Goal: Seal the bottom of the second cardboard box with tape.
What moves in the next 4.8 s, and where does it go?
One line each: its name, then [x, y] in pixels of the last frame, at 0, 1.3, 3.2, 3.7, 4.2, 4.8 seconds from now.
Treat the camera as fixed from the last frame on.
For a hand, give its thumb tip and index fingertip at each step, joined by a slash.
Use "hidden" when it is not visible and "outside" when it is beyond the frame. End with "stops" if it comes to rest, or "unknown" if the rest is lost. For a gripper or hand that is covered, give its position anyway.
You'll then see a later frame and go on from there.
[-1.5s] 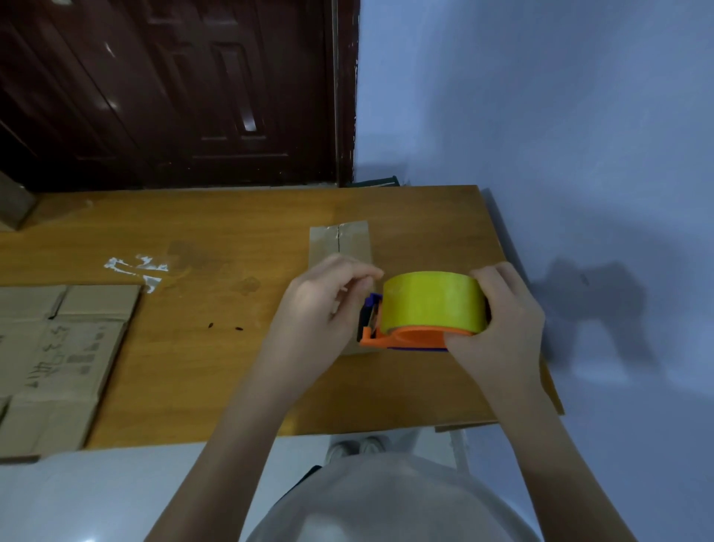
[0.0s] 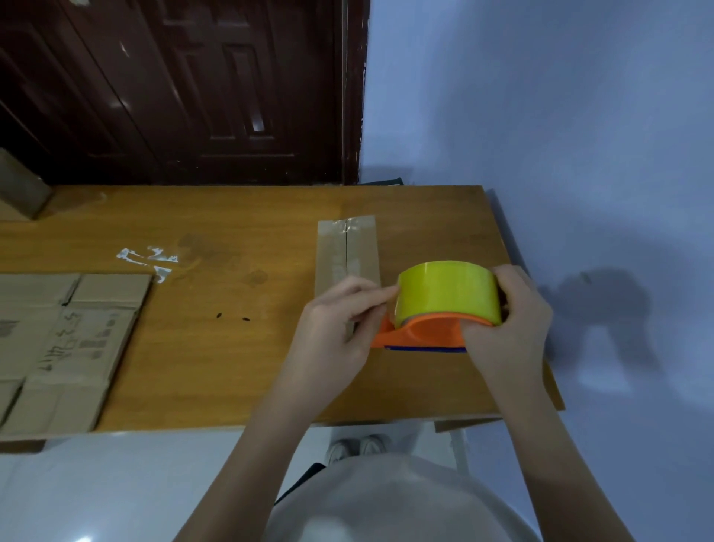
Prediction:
orange and blue tape dispenser with yellow tape roll: [438, 307] [447, 304] [428, 286] [451, 281] [471, 278] [431, 253]
left hand: [381, 305]/[403, 282] [346, 296]/[362, 297] [347, 271]/[341, 289] unknown
right hand: [468, 308]/[473, 299] [487, 312]/[492, 299] [473, 291]/[466, 238] unknown

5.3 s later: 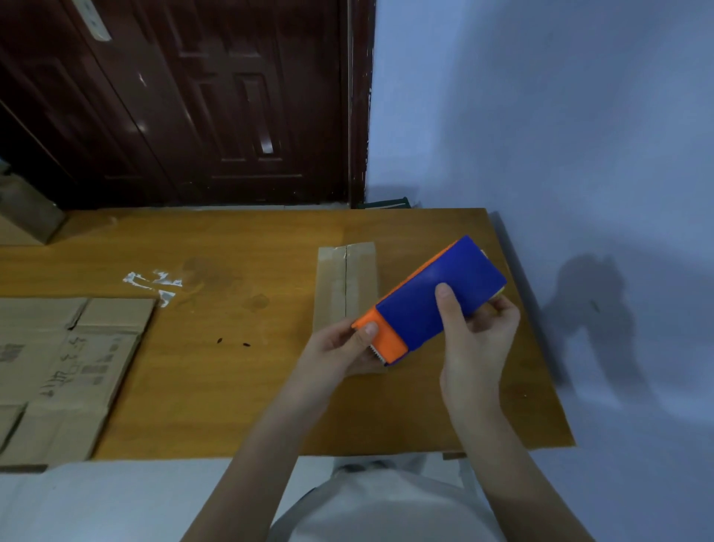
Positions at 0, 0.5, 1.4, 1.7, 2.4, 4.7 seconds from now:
orange and blue tape dispenser with yellow tape roll: [433, 298] [430, 316] [407, 324] [385, 321] [395, 336] [445, 326]
left hand: [377, 326]/[389, 325] [373, 333]/[387, 348] [359, 356]/[371, 364] [338, 353]/[357, 362] [323, 364]/[334, 377] [263, 333]/[260, 341]
right hand: [438, 291]/[476, 283] [428, 301]/[482, 239] [385, 339]/[414, 287] [372, 330]/[416, 290] [384, 329]/[433, 306] [406, 329]/[459, 310]

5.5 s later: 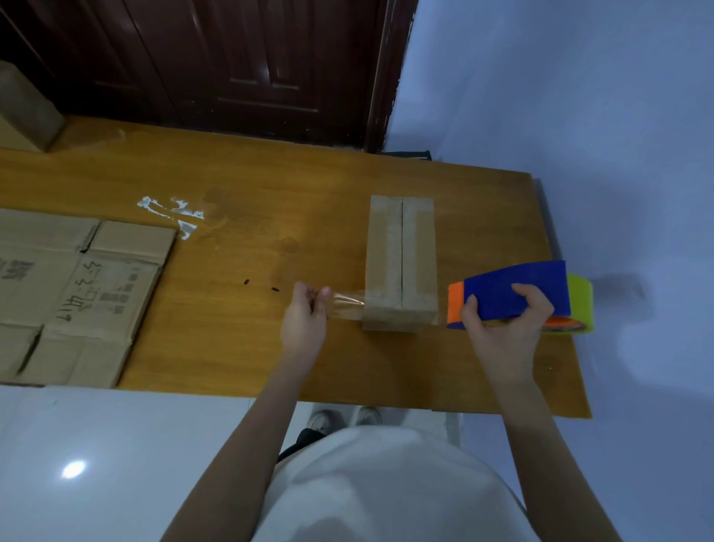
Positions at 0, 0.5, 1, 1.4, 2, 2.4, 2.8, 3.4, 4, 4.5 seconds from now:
orange and blue tape dispenser with yellow tape roll: [519, 297] [511, 298] [511, 299] [514, 300] [526, 310] [538, 308] [532, 292] [512, 287] [522, 309] [531, 333]
left hand: [326, 286]/[319, 295] [360, 299]/[357, 308] [353, 316]/[359, 321] [380, 289]/[362, 281] [442, 326]/[428, 276] [434, 312]/[422, 280] [427, 311]/[429, 273] [429, 307]/[437, 270] [433, 339]/[433, 278] [507, 327]/[516, 300]
right hand: [467, 298]/[510, 279] [462, 300]/[500, 286] [462, 301]/[507, 284] [465, 301]/[513, 283] [511, 299]/[558, 296] [524, 292]/[569, 288] [488, 292]/[523, 269] [469, 294]/[490, 268] [482, 296]/[515, 273] [539, 284]/[561, 296]

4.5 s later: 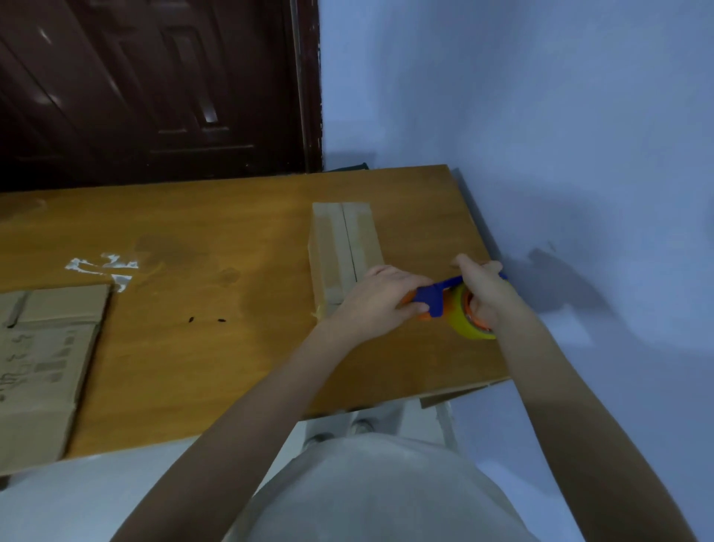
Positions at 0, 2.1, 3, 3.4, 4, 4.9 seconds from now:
left hand: [429, 301]/[435, 275] [477, 201]/[473, 232] [326, 310]/[306, 286] [316, 326]/[308, 292] [325, 320]/[312, 295] [337, 309]/[316, 284]
right hand: [455, 258]/[482, 264] [466, 264]/[472, 271] [381, 286]/[373, 282] [379, 317]/[379, 304] [380, 317]/[383, 305] [371, 306]/[372, 279]

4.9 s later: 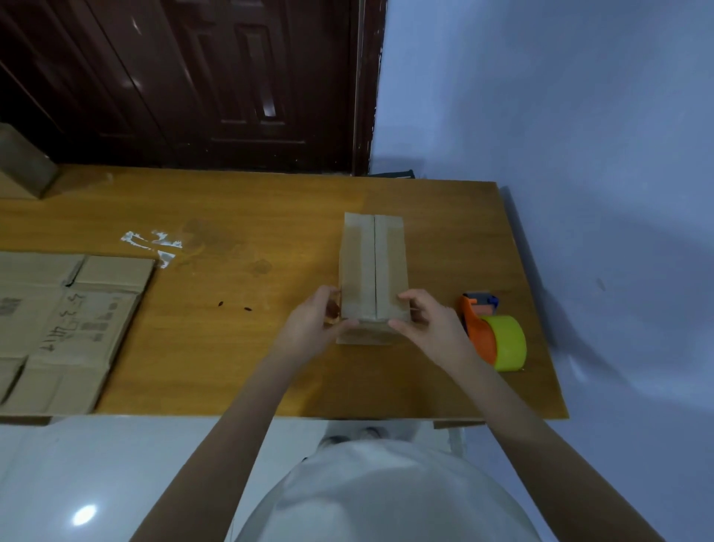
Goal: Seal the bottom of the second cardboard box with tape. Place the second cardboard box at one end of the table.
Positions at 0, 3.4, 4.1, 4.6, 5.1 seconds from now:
small plain cardboard box: [374, 277] [321, 183] [121, 235] outside outside
left hand: [358, 318]/[340, 290] [269, 162]/[255, 164] [57, 270]/[16, 277] outside outside
right hand: [392, 320]/[397, 293] [352, 206]/[370, 204] [193, 253]/[201, 206] [12, 258]/[58, 228] outside/[27, 200]

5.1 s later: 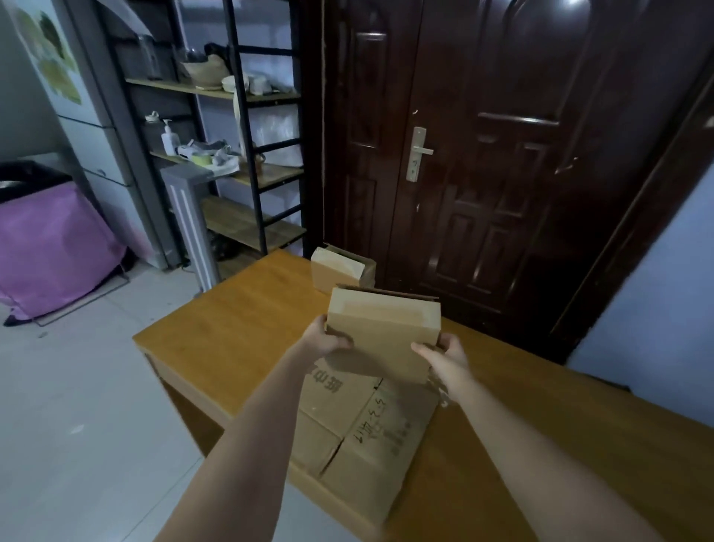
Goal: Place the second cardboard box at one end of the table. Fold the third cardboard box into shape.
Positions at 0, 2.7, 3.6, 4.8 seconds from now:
small plain cardboard box: [383, 333] [434, 313] stops
flattened cardboard box with printed characters: [348, 425] [347, 429] [348, 422] outside
left hand: [354, 343]/[330, 319] [307, 355]/[301, 355] [292, 387]/[280, 372] [573, 516]/[569, 485]
right hand: [412, 344]/[434, 337] [421, 425]/[443, 439] [380, 444]/[415, 467] outside

